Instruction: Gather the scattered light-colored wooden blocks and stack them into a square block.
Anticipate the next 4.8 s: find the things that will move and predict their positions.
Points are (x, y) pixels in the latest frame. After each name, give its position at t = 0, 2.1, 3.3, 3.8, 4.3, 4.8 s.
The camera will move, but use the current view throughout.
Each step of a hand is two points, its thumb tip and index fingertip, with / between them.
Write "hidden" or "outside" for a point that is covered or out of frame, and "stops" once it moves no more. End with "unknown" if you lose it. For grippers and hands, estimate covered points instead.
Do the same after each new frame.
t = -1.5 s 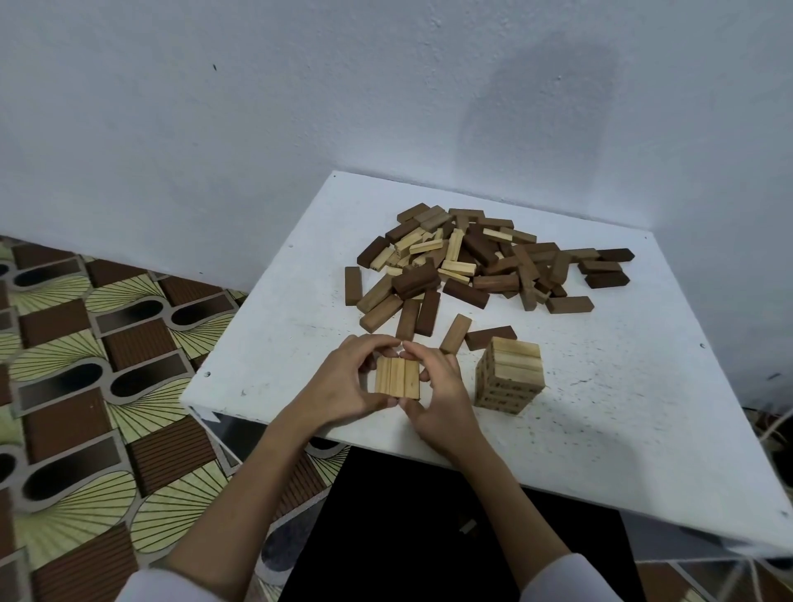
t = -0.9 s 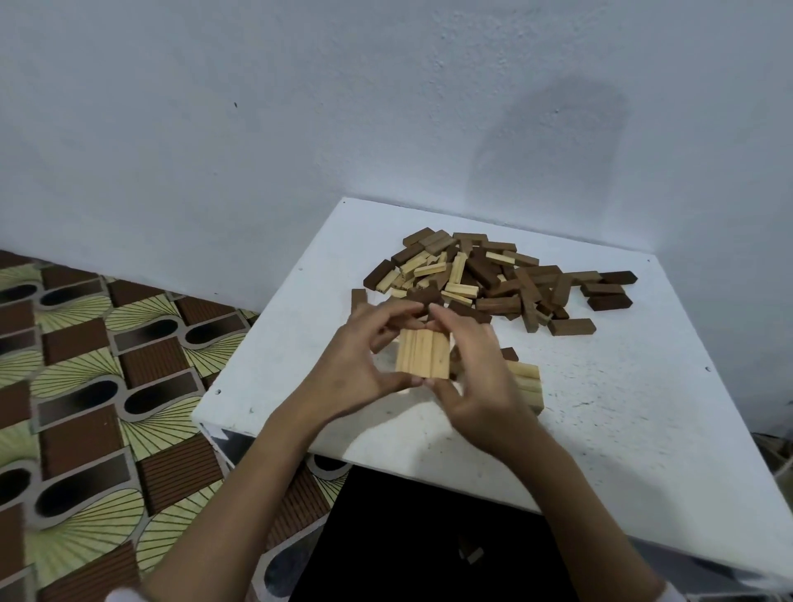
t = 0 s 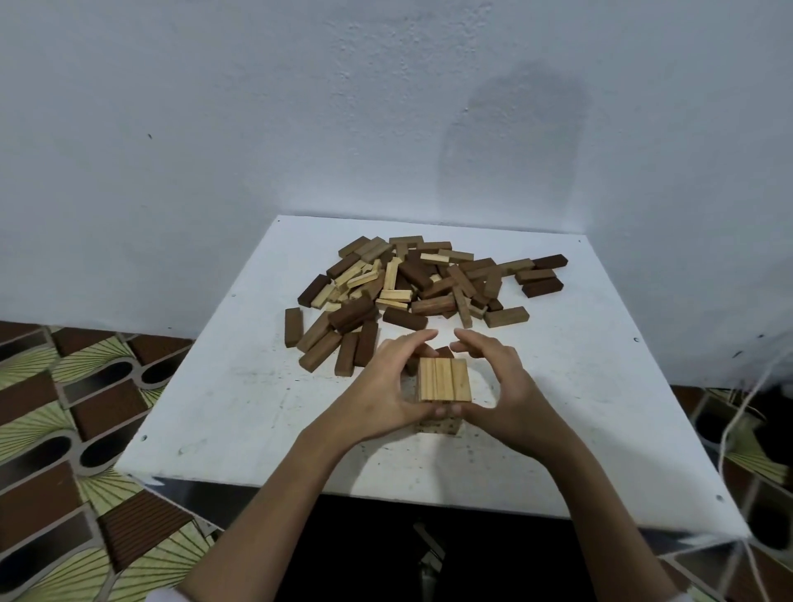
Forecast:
right hand: (442, 404)/(452, 325) (447, 392)/(474, 334) (438, 411)/(461, 334) (442, 405)/(452, 334) (457, 409)/(467, 326) (424, 293)/(409, 287)

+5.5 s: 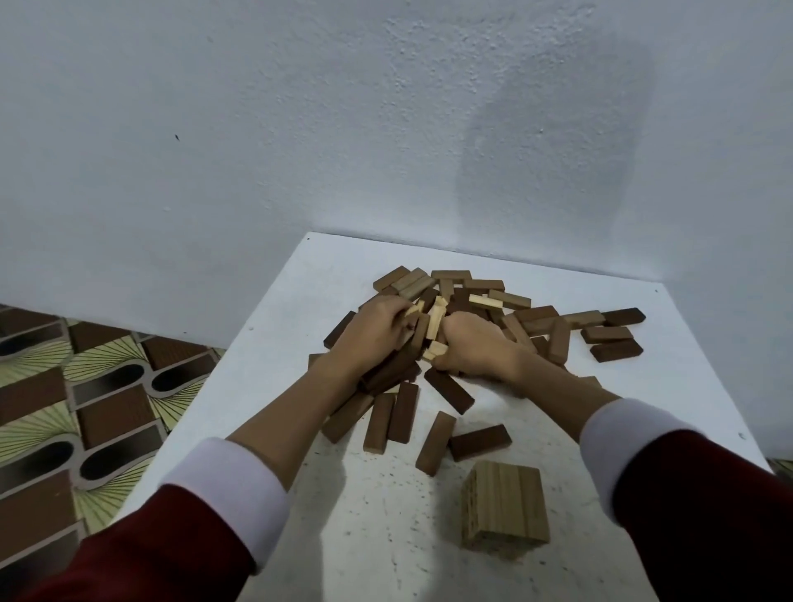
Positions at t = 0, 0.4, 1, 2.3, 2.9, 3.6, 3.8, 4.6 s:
row of three light wooden blocks: hidden hidden (380, 439) (367, 491) (366, 496) (364, 494) stops
left hand: (405, 318)/(413, 314) (395, 337)/(403, 302) (384, 465)/(367, 406) (332, 505)/(367, 457) (365, 522)/(369, 445) (367, 522)/(369, 444) (367, 524)/(369, 445) (369, 519)/(361, 432)
right hand: (434, 359)/(453, 350) (449, 328)/(477, 340) (389, 429)/(386, 431) (395, 503)/(388, 471) (409, 506)/(397, 456) (395, 500)/(393, 460) (396, 501)/(392, 459) (399, 512)/(384, 462)

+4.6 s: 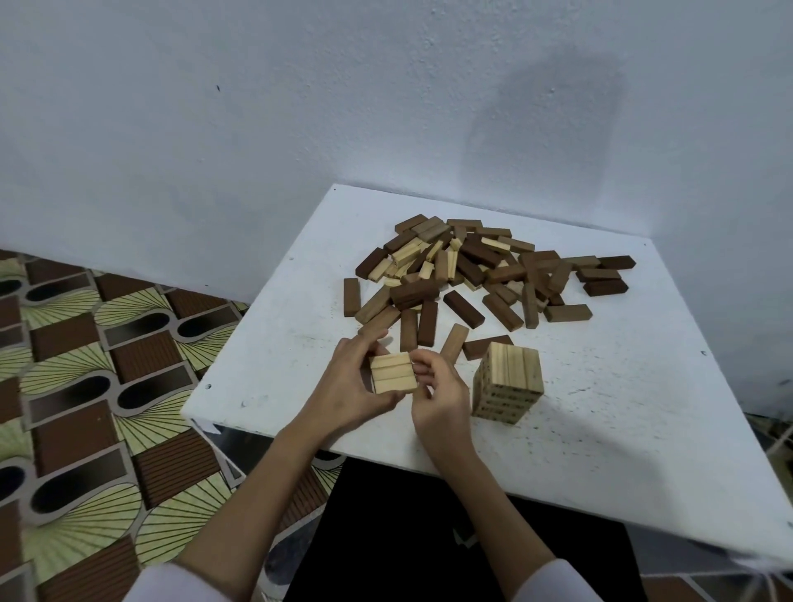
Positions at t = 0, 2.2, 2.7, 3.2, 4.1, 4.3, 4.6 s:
row of three light wooden blocks: (393, 372) (529, 363) (527, 364) (524, 364) stops
left hand: (400, 393)/(394, 328) (527, 347)/(508, 299) unknown
right hand: (425, 388)/(412, 353) (533, 370)/(544, 311) unknown

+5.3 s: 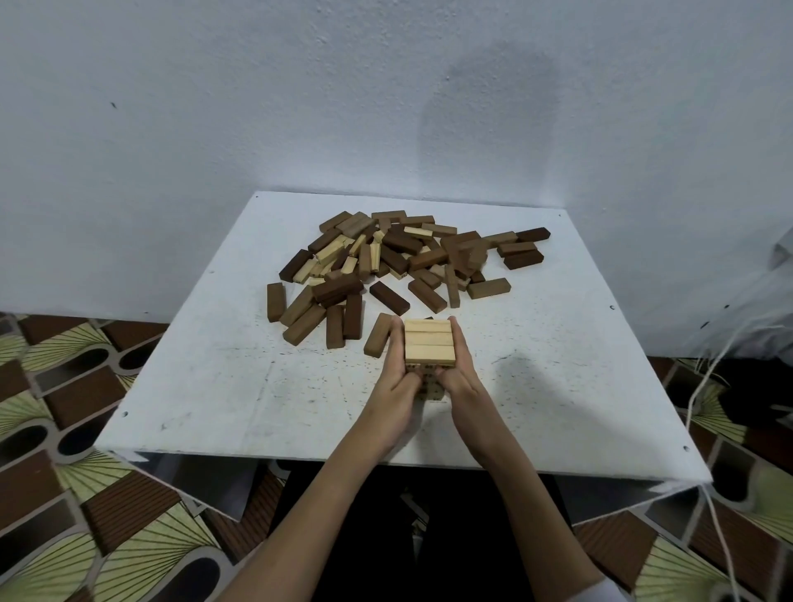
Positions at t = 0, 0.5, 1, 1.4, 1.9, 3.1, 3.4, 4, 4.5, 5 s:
row of three light wooden blocks: hidden hidden hidden hidden hidden hidden hidden (336, 229) (301, 332) (324, 365)
left hand: (419, 369)/(409, 315) (421, 366)/(411, 312) (419, 365)/(407, 311) (413, 374)/(402, 314) (365, 344)/(370, 291) (329, 244)/(336, 228) (328, 249)/(335, 225) (359, 254)/(337, 193) (322, 359)/(309, 314) (329, 390)/(320, 335)
right hand: (439, 371)/(447, 312) (436, 359)/(451, 310) (437, 357)/(450, 311) (438, 365)/(453, 309) (494, 311)/(482, 284) (371, 221)/(361, 222) (363, 234)/(350, 231) (338, 234)/(347, 241) (317, 297)/(310, 272) (343, 352)/(350, 329)

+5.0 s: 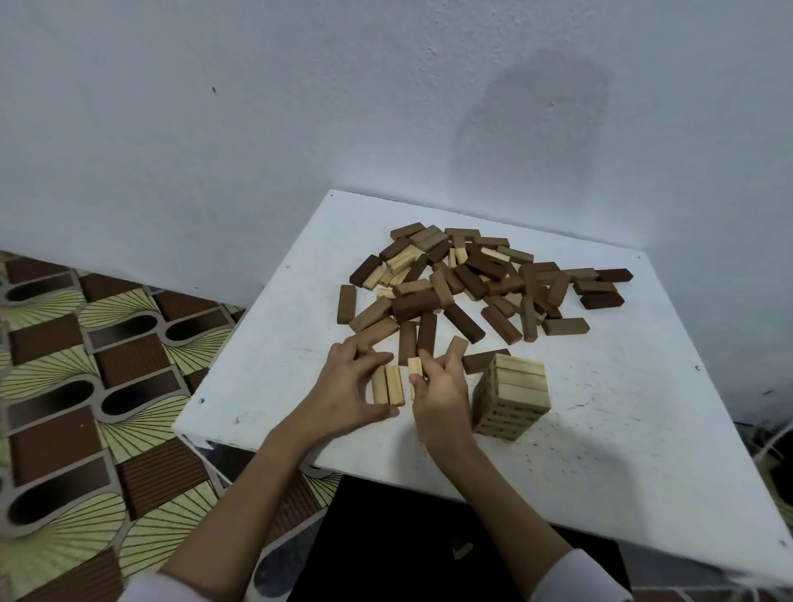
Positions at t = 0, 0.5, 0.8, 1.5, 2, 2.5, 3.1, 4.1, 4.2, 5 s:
row of three light wooden blocks: (396, 384) (395, 385) (396, 388) (396, 391) (396, 396) (396, 396) (423, 352) (527, 379) stops
left hand: (405, 413)/(394, 351) (404, 408)/(393, 361) (405, 411)/(394, 360) (394, 412)/(393, 345) (391, 415)/(396, 346) (391, 415)/(396, 347) (409, 377)/(417, 289) (522, 400)/(523, 317) (525, 402)/(525, 318) (522, 407)/(518, 323)
right hand: (416, 372)/(423, 349) (412, 385)/(410, 370) (414, 394)/(410, 370) (406, 408)/(406, 361) (401, 412)/(401, 366) (395, 417)/(399, 364) (416, 379)/(432, 303) (517, 408)/(537, 320) (520, 409)/(541, 322) (541, 377)/(548, 325)

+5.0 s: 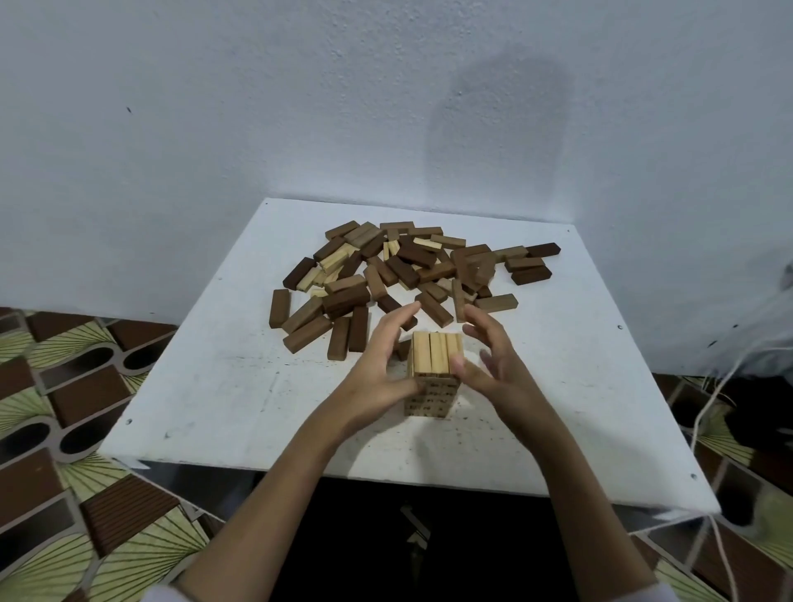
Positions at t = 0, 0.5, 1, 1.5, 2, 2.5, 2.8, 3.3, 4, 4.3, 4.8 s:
light wooden block: hidden hidden hidden hidden hidden hidden hidden (327, 292) (341, 307) (347, 314) (368, 283)
left hand: (431, 382)/(427, 303) (418, 410)/(410, 321) (422, 412)/(414, 320) (426, 415)/(415, 321) (400, 397)/(394, 306) (306, 294)/(319, 280) (309, 295)/(316, 287) (304, 291)/(307, 278) (315, 302)/(321, 295) (319, 295)/(317, 285) (326, 262)/(318, 251)
right hand: (441, 351)/(456, 302) (483, 346)/(453, 322) (484, 348)/(455, 323) (480, 347)/(449, 323) (506, 320)/(468, 301) (408, 271)/(394, 273) (356, 273)/(342, 276) (352, 284)/(351, 289) (346, 318)/(335, 306) (352, 322)/(342, 302) (370, 282)/(363, 282)

